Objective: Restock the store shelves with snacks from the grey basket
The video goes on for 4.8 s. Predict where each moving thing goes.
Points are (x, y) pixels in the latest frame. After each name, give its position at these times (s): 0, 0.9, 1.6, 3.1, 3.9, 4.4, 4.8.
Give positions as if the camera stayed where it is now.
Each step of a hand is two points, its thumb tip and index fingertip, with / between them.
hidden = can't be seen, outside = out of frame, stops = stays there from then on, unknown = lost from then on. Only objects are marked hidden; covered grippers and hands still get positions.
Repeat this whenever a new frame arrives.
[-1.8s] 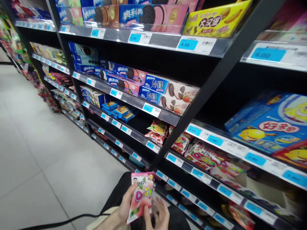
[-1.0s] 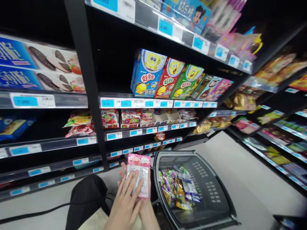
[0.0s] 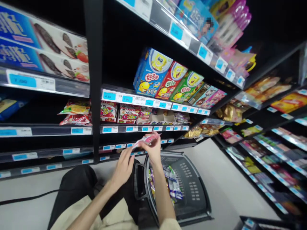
pink gummy candy packets: (146, 140) (148, 114) (143, 115) stops
left hand: (133, 156)/(136, 147) (142, 127)/(145, 124) (143, 127)/(145, 125) (143, 128)/(145, 124) stops
right hand: (141, 142)/(154, 132) (144, 113)/(153, 109) (145, 117)/(141, 113) (144, 117)/(142, 111) (146, 120)/(151, 127) (146, 120)/(149, 126) (146, 120)/(149, 125)

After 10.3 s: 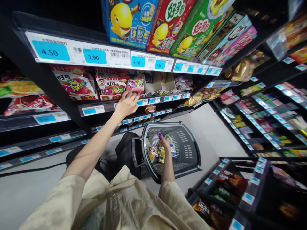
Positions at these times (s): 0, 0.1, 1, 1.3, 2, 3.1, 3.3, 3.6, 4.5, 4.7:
purple gummy candy packet: (161, 137) (163, 137) (176, 104) (182, 100) (195, 86) (193, 80) (188, 81) (182, 83) stops
right hand: (160, 135)/(161, 140) (162, 135)/(162, 139) (180, 104)/(171, 112) (181, 100)/(173, 108) (193, 78)/(189, 86) (189, 75)/(186, 83) (186, 74)/(184, 82) (183, 74)/(182, 79) (175, 84)/(183, 82) (177, 82)/(186, 81)

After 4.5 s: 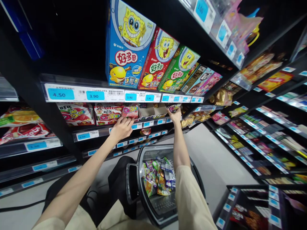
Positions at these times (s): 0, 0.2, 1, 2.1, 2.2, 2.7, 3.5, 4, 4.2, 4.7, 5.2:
right hand: (166, 109)/(174, 107) (168, 108)/(177, 106) (169, 110)/(169, 113) (169, 111)/(167, 110) (169, 111)/(167, 110) (168, 109)/(170, 111) unknown

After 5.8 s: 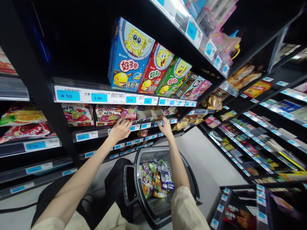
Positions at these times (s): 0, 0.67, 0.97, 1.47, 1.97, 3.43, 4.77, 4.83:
blue and white gummy candy packet: hidden (164, 169) (164, 169) (163, 167) (165, 165) (151, 160) (155, 160) (155, 160)
right hand: (158, 122)/(159, 115) (163, 147)/(162, 146) (161, 166)/(162, 167) (163, 174)/(163, 171) (166, 167)/(166, 167) (150, 162)/(150, 162) unknown

